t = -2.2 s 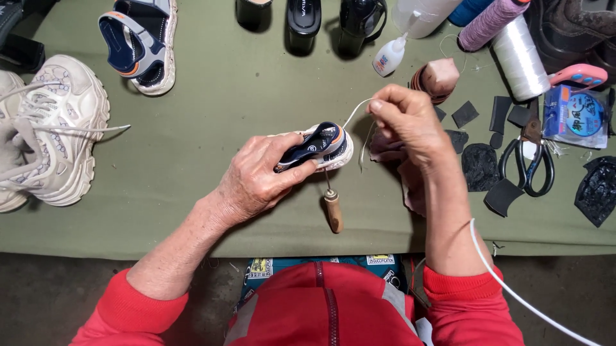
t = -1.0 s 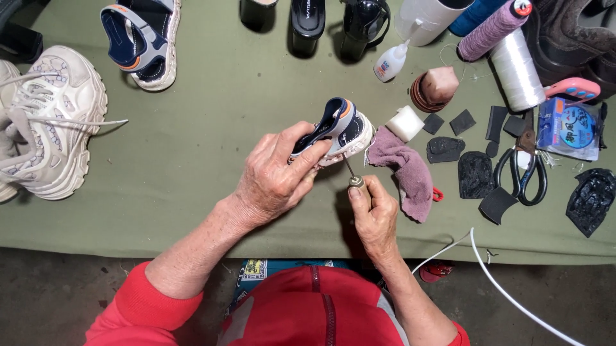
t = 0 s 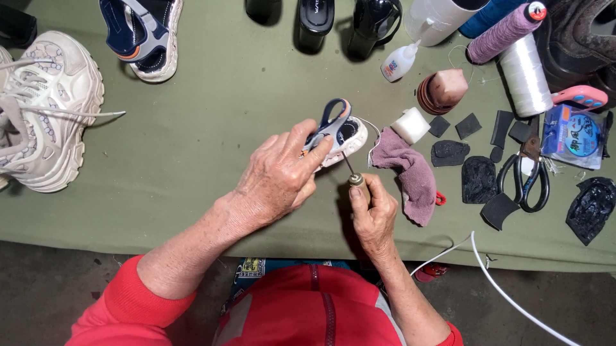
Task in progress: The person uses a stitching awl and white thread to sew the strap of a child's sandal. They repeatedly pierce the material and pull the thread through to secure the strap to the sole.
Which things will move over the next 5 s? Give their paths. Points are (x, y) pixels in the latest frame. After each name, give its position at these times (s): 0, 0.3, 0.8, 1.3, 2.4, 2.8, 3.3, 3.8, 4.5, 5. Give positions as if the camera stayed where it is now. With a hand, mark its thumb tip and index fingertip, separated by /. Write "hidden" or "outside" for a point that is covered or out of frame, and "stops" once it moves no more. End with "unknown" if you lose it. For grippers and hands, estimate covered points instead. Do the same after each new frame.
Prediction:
navy and grey child's sandal: (318, 140) (307, 140) (292, 146) (293, 145) (300, 145) (300, 144) (303, 143) (307, 142) stops
wooden-handled stitching awl: (357, 184) (341, 181) (343, 179) (346, 182) (350, 187) (357, 184) (353, 184) stops
left hand: (309, 168)/(329, 140) (294, 159)/(316, 136) (308, 150)/(326, 137) (321, 152)/(330, 137) (326, 156)/(335, 138) (324, 154)/(334, 137) (327, 154)/(337, 139) (322, 148)/(337, 149) (324, 153)/(340, 151) (312, 148)/(334, 148)
right hand: (356, 188)/(355, 185) (342, 185)/(346, 177) (344, 187)/(348, 180) (354, 192)/(348, 188) (361, 195)/(347, 201) (363, 193)/(361, 194) (367, 193)/(350, 201) (367, 194)/(350, 199) (355, 197)/(365, 189) (359, 194)/(355, 186)

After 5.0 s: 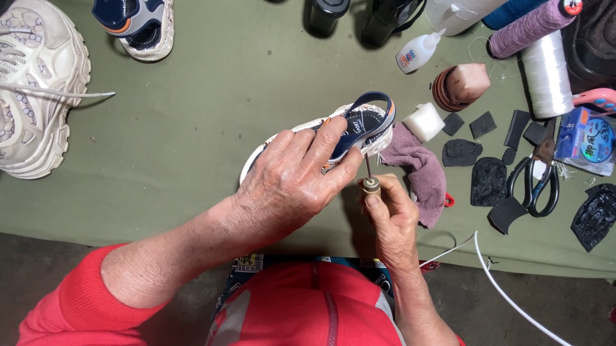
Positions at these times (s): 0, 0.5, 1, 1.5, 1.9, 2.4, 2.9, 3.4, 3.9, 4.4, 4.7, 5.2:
navy and grey child's sandal: (322, 140) (321, 141) (321, 142) (321, 137) (319, 134) (310, 131) (299, 140) (294, 148) (300, 160) (288, 156) (291, 150) (300, 142)
wooden-handled stitching awl: (372, 187) (371, 188) (371, 187) (369, 178) (360, 178) (335, 196) stops
length of white thread: (379, 158) (379, 158) (379, 158) (379, 158) (379, 158) (379, 158) (379, 158) (379, 158) (333, 119) (392, 134) (373, 155) (224, 216)
left hand: (326, 148)/(350, 148) (325, 148)/(348, 147) (326, 150)/(349, 148) (317, 139)/(343, 142) (315, 136)/(340, 139) (291, 135)/(323, 138) (274, 149)/(308, 150) (273, 159)/(306, 158) (275, 180)/(309, 169) (267, 172)/(296, 164) (274, 159)/(302, 158) (277, 156)/(310, 150)
right hand: (369, 195)/(364, 184) (365, 192)/(372, 184) (363, 191)/(375, 183) (362, 178)/(375, 172) (367, 188)/(376, 166) (372, 149)/(391, 143) (384, 127)/(394, 116) (399, 119)/(399, 123) (326, 136)/(331, 123) (447, 100)/(435, 116) (464, 124)/(448, 141) (438, 185)/(423, 157)

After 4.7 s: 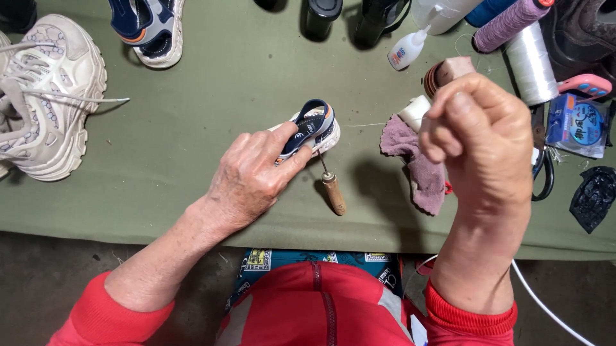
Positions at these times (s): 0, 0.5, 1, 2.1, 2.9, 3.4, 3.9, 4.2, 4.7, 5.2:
navy and grey child's sandal: (296, 136) (303, 131) (305, 125) (298, 140) (293, 140) (294, 140) (293, 139) (293, 138) (287, 131) (281, 122)
length of white thread: (371, 125) (241, 185) (241, 185) (255, 179) (286, 165) (344, 147) (338, 142) (336, 129) (332, 125) (329, 100)
left hand: (281, 145)/(306, 144) (283, 146)/(313, 138) (297, 143)/(317, 133) (309, 147)/(310, 147) (299, 157)/(324, 145) (301, 150)/(319, 146) (293, 141)/(316, 140) (287, 155)/(315, 139) (289, 125)/(295, 140) (280, 121)/(293, 140)
right hand: (449, 95)/(437, 113) (429, 146)/(415, 124) (362, 161)/(365, 148) (312, 148)/(312, 135) (334, 132)/(330, 123) (359, 133)/(360, 134) (360, 132)/(358, 134) (360, 129)/(354, 116) (352, 132)/(349, 137) (351, 109)/(342, 108)

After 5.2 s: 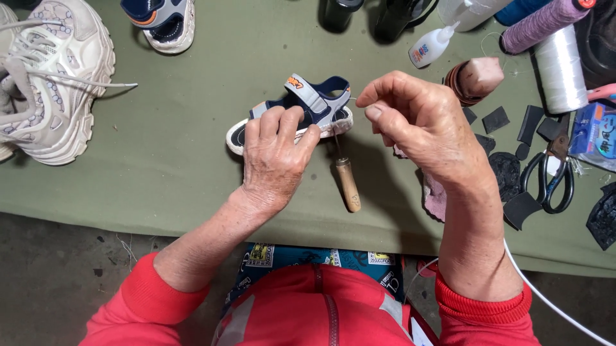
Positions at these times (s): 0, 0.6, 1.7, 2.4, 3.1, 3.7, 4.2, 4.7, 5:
navy and grey child's sandal: (294, 117) (303, 114) (307, 114) (304, 115) (304, 115) (303, 113) (302, 111) (304, 109) (304, 103)
wooden-handled stitching awl: (345, 173) (345, 173) (345, 173) (345, 173) (345, 173) (345, 173) (348, 171) (351, 165) (351, 157)
length of white thread: (350, 100) (344, 116) (350, 123) (346, 125) (350, 122) (350, 116) (359, 103) stops
left hand: (292, 116)/(305, 137) (330, 124)/(326, 128) (333, 127)/(329, 130) (335, 127)/(325, 131) (333, 122)/(326, 129) (322, 124)/(319, 127) (319, 123)/(317, 124) (320, 113)/(318, 116) (322, 105)/(321, 107)
right hand: (370, 109)/(360, 107) (371, 102)/(361, 94) (367, 120)/(377, 90) (356, 122)/(354, 127) (360, 120)/(360, 128) (361, 118)/(361, 121) (333, 181)/(354, 178) (347, 167)/(358, 176) (348, 161)/(358, 170)

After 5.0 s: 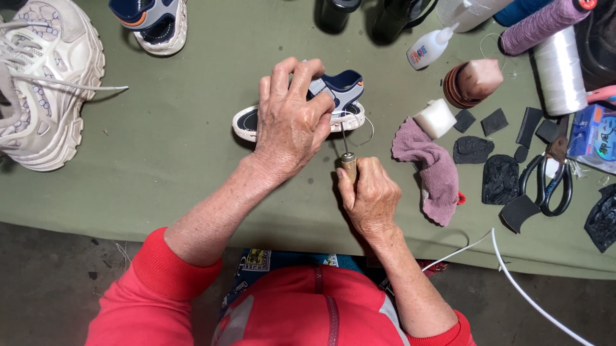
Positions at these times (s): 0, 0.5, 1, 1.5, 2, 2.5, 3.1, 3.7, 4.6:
navy and grey child's sandal: (301, 109) (300, 102) (299, 100) (298, 97) (300, 97) (298, 97) (292, 103) (289, 111) (290, 113)
wooden-handled stitching awl: (349, 164) (347, 157) (344, 157) (343, 156) (343, 156) (343, 163) (338, 177) (329, 196) (325, 204)
left hand: (319, 111)/(319, 113) (320, 114)/(318, 108) (314, 113)/(315, 113) (328, 123)/(319, 101) (318, 131)/(324, 106) (323, 111)/(325, 113) (325, 134)/(332, 132) (318, 141)/(326, 140) (308, 147)/(318, 151)
right hand: (346, 166)/(357, 175) (345, 162)/(356, 169) (342, 163)/(352, 170) (340, 163)/(350, 168) (343, 165)/(346, 166) (338, 174)/(343, 170) (340, 186)/(325, 178) (325, 206)/(324, 207) (320, 217)/(323, 204)

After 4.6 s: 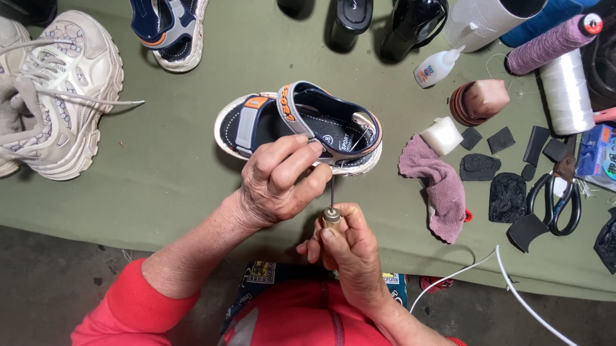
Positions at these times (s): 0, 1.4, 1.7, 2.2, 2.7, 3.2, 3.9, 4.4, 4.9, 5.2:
navy and grey child's sandal: (298, 129) (322, 152) (323, 150) (324, 149) (324, 149) (325, 150) (326, 148) (327, 150) (338, 162) (330, 160)
wooden-handled stitching awl: (331, 218) (360, 229) (365, 222) (369, 221) (367, 225) (365, 222) (388, 219) (395, 179) (408, 180) (410, 181)
length of white thread: (361, 136) (361, 136) (361, 136) (361, 136) (361, 136) (361, 136) (361, 136) (387, 187) (412, 191) (417, 195)
left hand: (316, 162)/(326, 166) (339, 182)/(342, 150) (340, 179)/(348, 145) (340, 179)/(347, 146) (348, 179)/(345, 150) (350, 176)/(341, 155) (341, 179)/(350, 142) (336, 175)/(355, 146) (384, 184)/(399, 162) (375, 194)/(390, 159)
right hand: (326, 231)/(329, 217) (361, 223)/(349, 225) (358, 223)/(359, 220) (362, 225)/(368, 220) (368, 221)/(358, 218) (367, 223)/(361, 221) (385, 224)/(381, 211) (377, 179)/(382, 174) (382, 180)/(384, 178) (383, 181)/(386, 179)

